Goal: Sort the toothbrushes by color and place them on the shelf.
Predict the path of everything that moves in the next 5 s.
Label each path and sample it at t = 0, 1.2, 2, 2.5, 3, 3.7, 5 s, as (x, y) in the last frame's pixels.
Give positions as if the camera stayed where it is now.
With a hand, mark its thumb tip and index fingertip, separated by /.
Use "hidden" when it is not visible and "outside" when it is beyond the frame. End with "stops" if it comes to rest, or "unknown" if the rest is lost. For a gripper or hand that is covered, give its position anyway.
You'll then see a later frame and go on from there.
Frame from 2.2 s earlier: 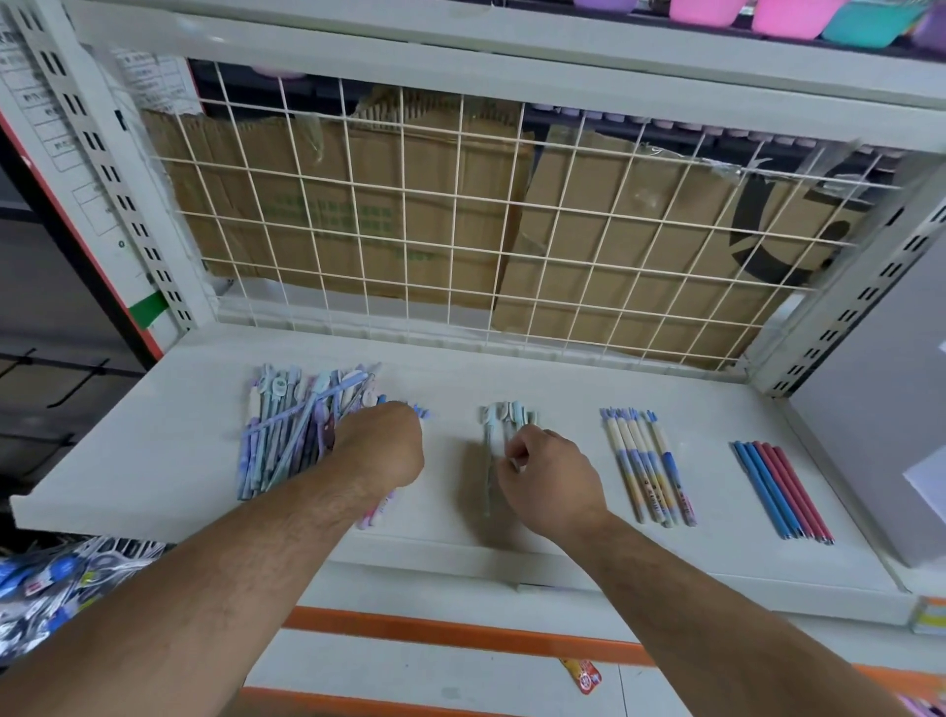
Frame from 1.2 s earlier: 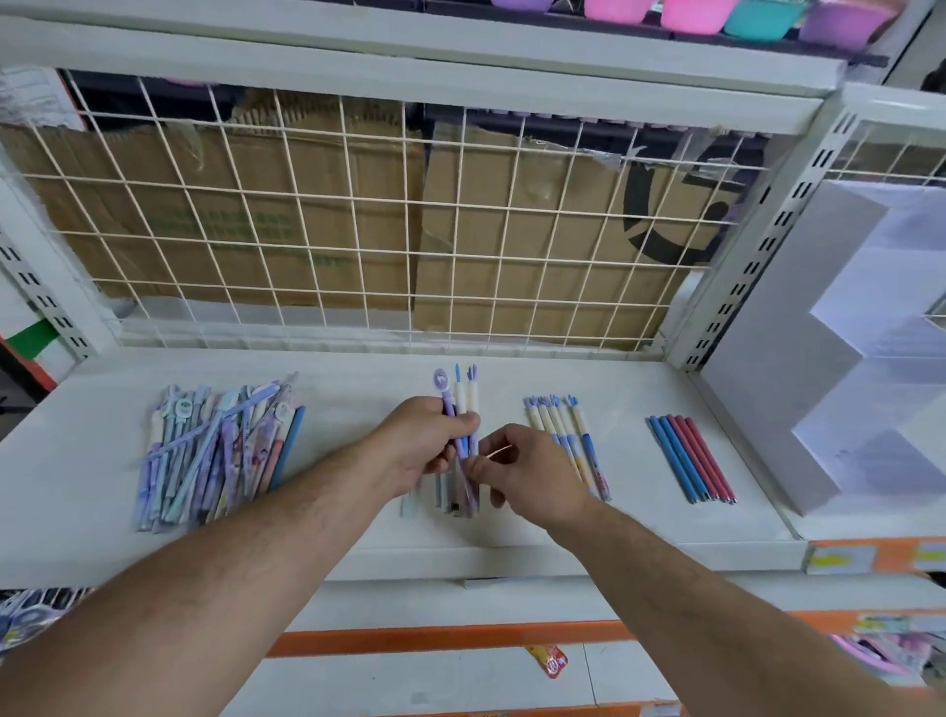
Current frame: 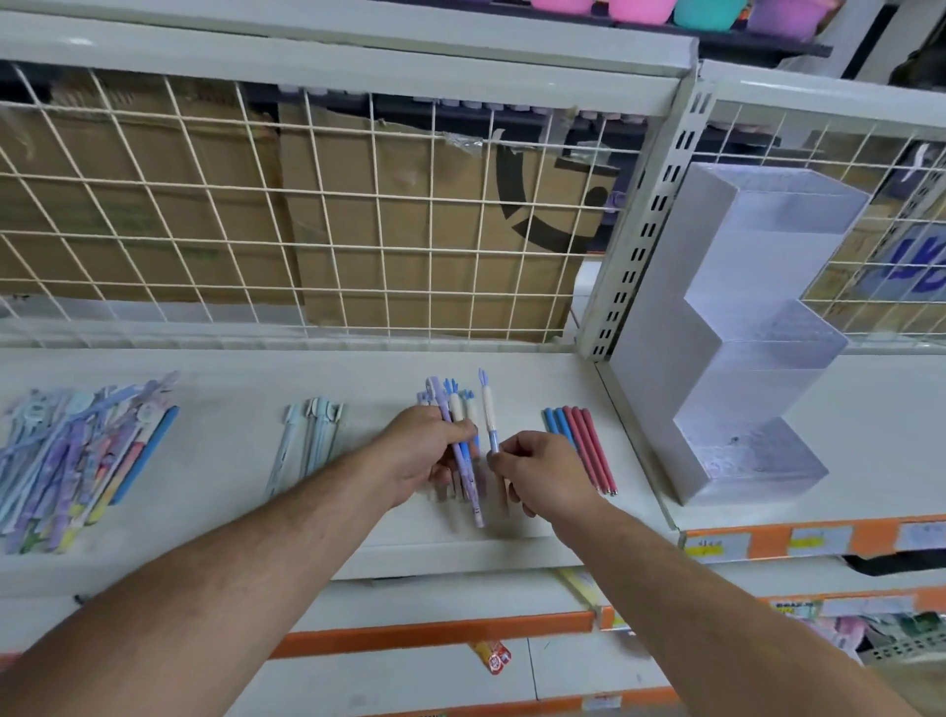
purple toothbrush with round head: (460, 452) (408, 440) (421, 436) (441, 436) (378, 439) (291, 452) (294, 442)
cream toothbrush with blue tip: (494, 436) (442, 439) (468, 443) hidden hidden hidden hidden
cream toothbrush with blue tip: (463, 439) (416, 420) (485, 439) (482, 432) (478, 443) stops
solid blue toothbrush: (145, 455) (145, 455) (145, 455) (145, 455) (145, 455) hidden (190, 449)
left hand: (469, 428)/(474, 438) (421, 417)/(421, 427) (432, 420)/(433, 432) (446, 424)/(447, 433) (356, 424)/(363, 428) (200, 435)/(193, 432) (153, 465)/(173, 418)
right hand: (497, 459)/(499, 473) (435, 440)/(433, 447) (496, 440)/(492, 442) (479, 436)/(474, 438) (374, 458)/(378, 450) (283, 448)/(279, 446) (269, 454)/(260, 458)

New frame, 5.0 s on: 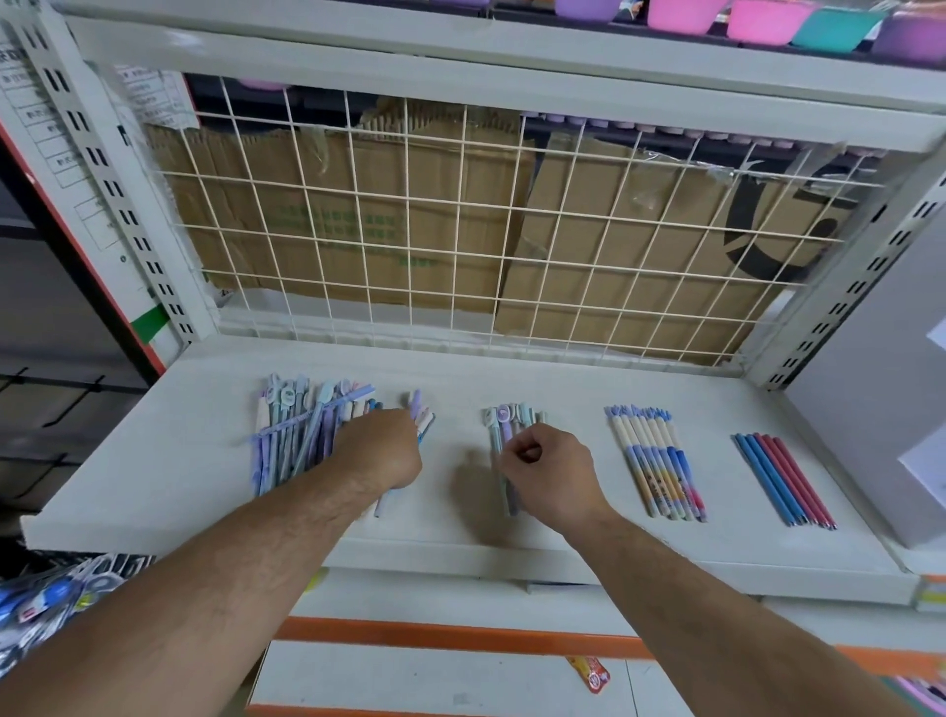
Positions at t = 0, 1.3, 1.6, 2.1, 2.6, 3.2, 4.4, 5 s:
solid blue toothbrush: (414, 442) (635, 435) (714, 458) (756, 469) (754, 481) stops
pink and yellow toothbrush: hidden (612, 455) (655, 459) (692, 466) (654, 455) (624, 451) stops
pale lavender toothbrush: hidden hidden hidden (697, 470) (643, 460) (583, 449) (633, 432) (572, 429)
slim purple toothbrush: hidden (595, 467) (637, 467) (670, 475) (623, 463) (562, 442) (597, 443) (537, 436)
left hand: (394, 455)/(397, 412) (626, 447)/(627, 456) (668, 448)/(674, 459) (700, 456)/(713, 476) (662, 447)/(667, 457) (586, 438)/(589, 443) (611, 435)/(630, 434) (562, 425)/(563, 426)
right hand: (513, 455)/(508, 459) (644, 471)/(647, 473) (729, 490)/(734, 487) (755, 483)/(761, 485) (674, 487)/(681, 473) (636, 462)/(638, 462) (644, 472)/(642, 481) (577, 465)/(579, 459)

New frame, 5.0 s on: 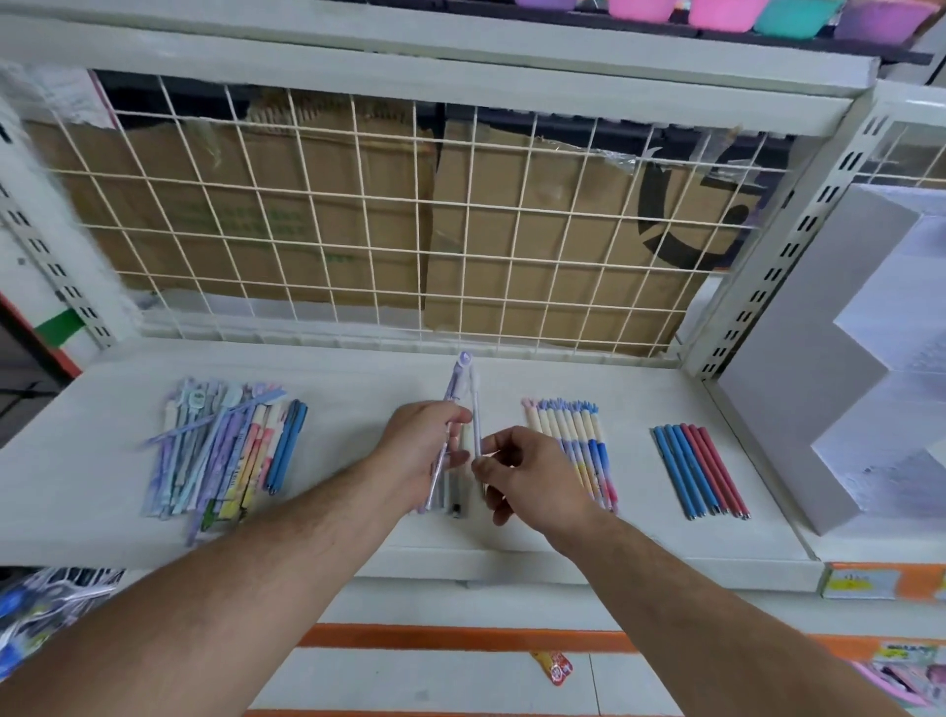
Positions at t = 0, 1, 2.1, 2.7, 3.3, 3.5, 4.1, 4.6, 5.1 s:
pale lavender toothbrush: (476, 426) (416, 449) (416, 449) (416, 449) hidden hidden hidden hidden hidden
slim purple toothbrush: (445, 433) (401, 428) (392, 449) stops
pair of solid blue toothbrushes: (287, 446) (287, 446) (287, 446) (293, 436) (300, 426) (308, 425) (314, 417) (350, 423) (457, 429)
pair of pink and yellow toothbrushes: (262, 458) (262, 458) (262, 458) (273, 464) (283, 469) (293, 464) (291, 463) (323, 443) (433, 448)
left hand: (467, 422)/(468, 423) (412, 430)/(415, 437) (333, 452)/(310, 438) (303, 455)/(271, 421) (286, 454)/(281, 447) (290, 457)/(287, 446) (302, 444)/(300, 448) (353, 442)/(351, 448) (460, 448)/(462, 452)
right hand: (479, 462)/(483, 455) (453, 461)/(450, 465) (410, 458)/(406, 469) (387, 475)/(380, 482) (383, 482)/(376, 489) (387, 483)/(381, 493) (384, 485)/(377, 493) (344, 458)/(360, 478) (450, 477)/(458, 485)

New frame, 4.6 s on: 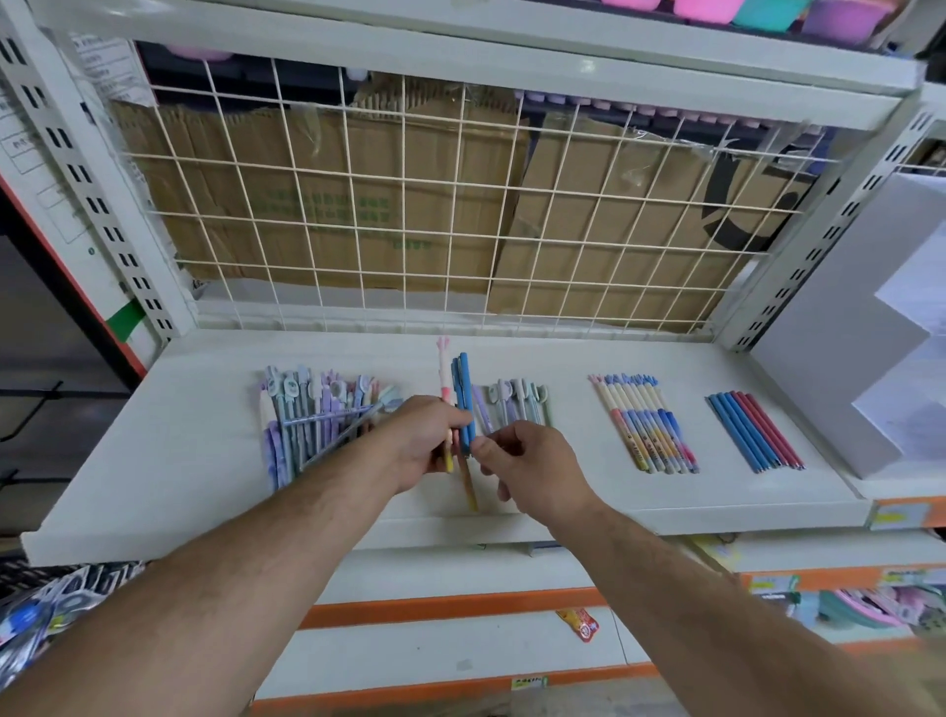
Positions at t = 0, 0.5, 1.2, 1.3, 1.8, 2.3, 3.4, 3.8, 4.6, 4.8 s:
pair of solid blue toothbrushes: (464, 402) (573, 403) (734, 428) (737, 430) (725, 421) (734, 419) (743, 435) stops
pair of pink and yellow toothbrushes: (451, 421) (567, 421) (732, 428) (738, 425) (721, 420) (729, 419) (691, 423) (627, 426) (610, 419) (613, 419)
left hand: (467, 420)/(470, 425) (568, 420)/(573, 424) (705, 420)/(701, 427) (706, 420)/(706, 428) (702, 417)/(691, 421) (706, 418)/(700, 424) (672, 432)/(676, 426) (615, 418)/(623, 429) (571, 414)/(572, 427) (561, 411)/(563, 421)
right hand: (475, 434)/(486, 453) (568, 447)/(575, 454) (742, 458)/(742, 462) (745, 453)/(746, 456) (735, 435)/(720, 433) (759, 433)/(745, 429) (680, 450)/(691, 457) (618, 447)/(620, 448) (606, 433)/(611, 439) (613, 421)/(621, 437)

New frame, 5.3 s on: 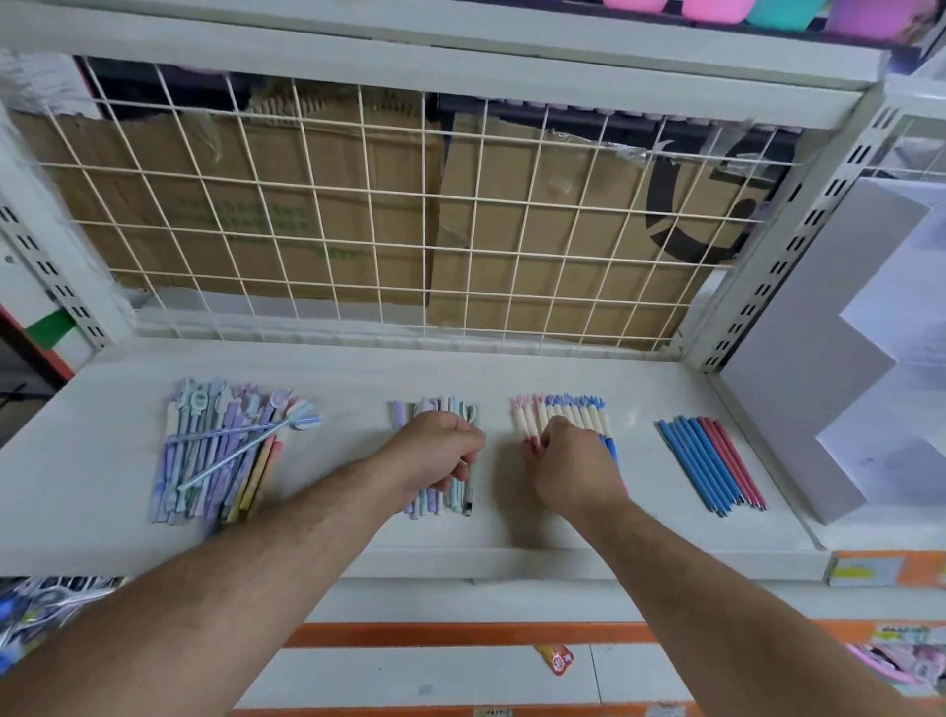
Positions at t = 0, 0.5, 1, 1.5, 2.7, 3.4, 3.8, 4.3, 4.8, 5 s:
periwinkle blue toothbrush: hidden hidden hidden hidden hidden (379, 451) (435, 455) (487, 455) (432, 455) (427, 442)
pair of pink and yellow toothbrushes: (259, 470) (259, 470) hidden hidden hidden (369, 449) (422, 442) (438, 445) (400, 444) (403, 435)
bunch of light blue toothbrushes: (245, 439) (245, 439) (245, 439) (262, 447) (294, 448) (360, 422) (401, 434) (418, 437) (378, 439) (382, 435)
left hand: (476, 441)/(476, 449) (444, 446)/(446, 460) (341, 429)/(327, 419) (272, 440)/(262, 428) (283, 454)/(285, 452) (375, 422)/(378, 428) (426, 424)/(429, 431) (444, 422)/(451, 429) (405, 429)/(410, 436) (414, 423)/(421, 424)
right hand: (535, 438)/(549, 446) (490, 445)/(499, 430) (413, 433)/(421, 426) (364, 435)/(373, 423) (382, 456)/(385, 457) (393, 449)/(403, 476) (428, 460)/(438, 475) (484, 463)/(487, 473) (432, 447)/(444, 458) (404, 445)/(430, 462)

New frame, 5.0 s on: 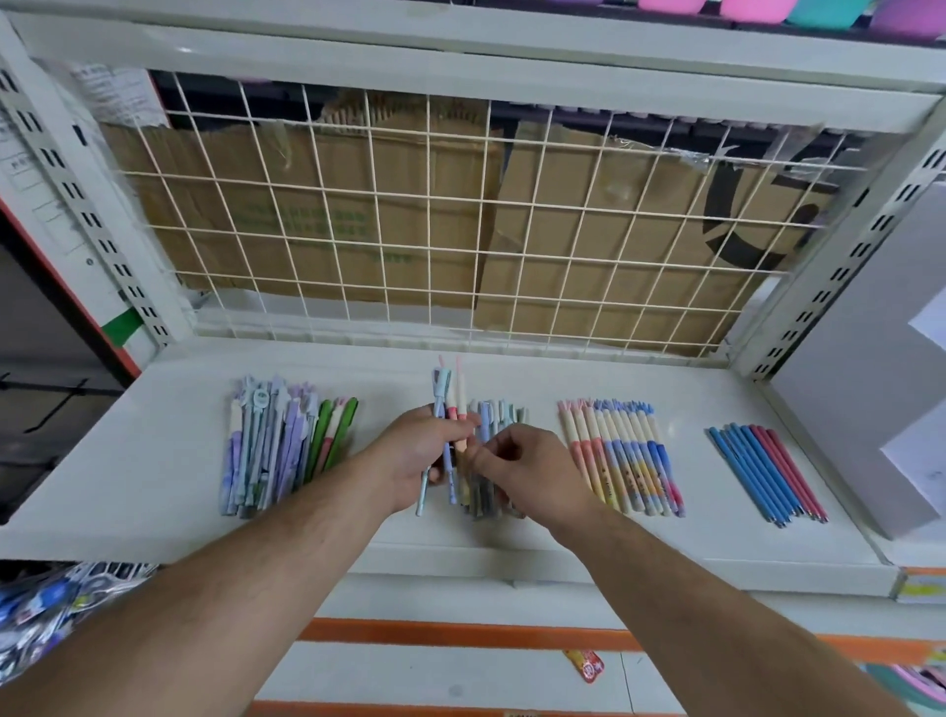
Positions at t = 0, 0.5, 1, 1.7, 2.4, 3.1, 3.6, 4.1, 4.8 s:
pair of pink and yellow toothbrushes: (460, 436) (522, 434) (581, 444) (565, 446) (553, 440) stops
bunch of light blue toothbrushes: (438, 436) (479, 439) (488, 440) (486, 442) (524, 433) (481, 449) (473, 452) (468, 421) (468, 421)
bunch of green and pink toothbrushes: (330, 439) (330, 439) (330, 439) (330, 439) (330, 439) (330, 439) (330, 439) (332, 412) (346, 420)
left hand: (470, 425)/(476, 426) (510, 419)/(515, 430) (510, 422)/(523, 437) (507, 418)/(520, 438) (532, 388)/(551, 426) (439, 426)/(440, 430) (430, 445)/(425, 442) (357, 425)/(337, 411) (335, 447)/(333, 428)
right hand: (465, 447)/(488, 464) (516, 459)/(528, 478) (587, 473)/(593, 491) (582, 469)/(589, 471) (519, 455)/(532, 477) (491, 468)/(504, 479) (481, 456)/(493, 455) (435, 445)/(440, 435) (425, 439)/(432, 435)

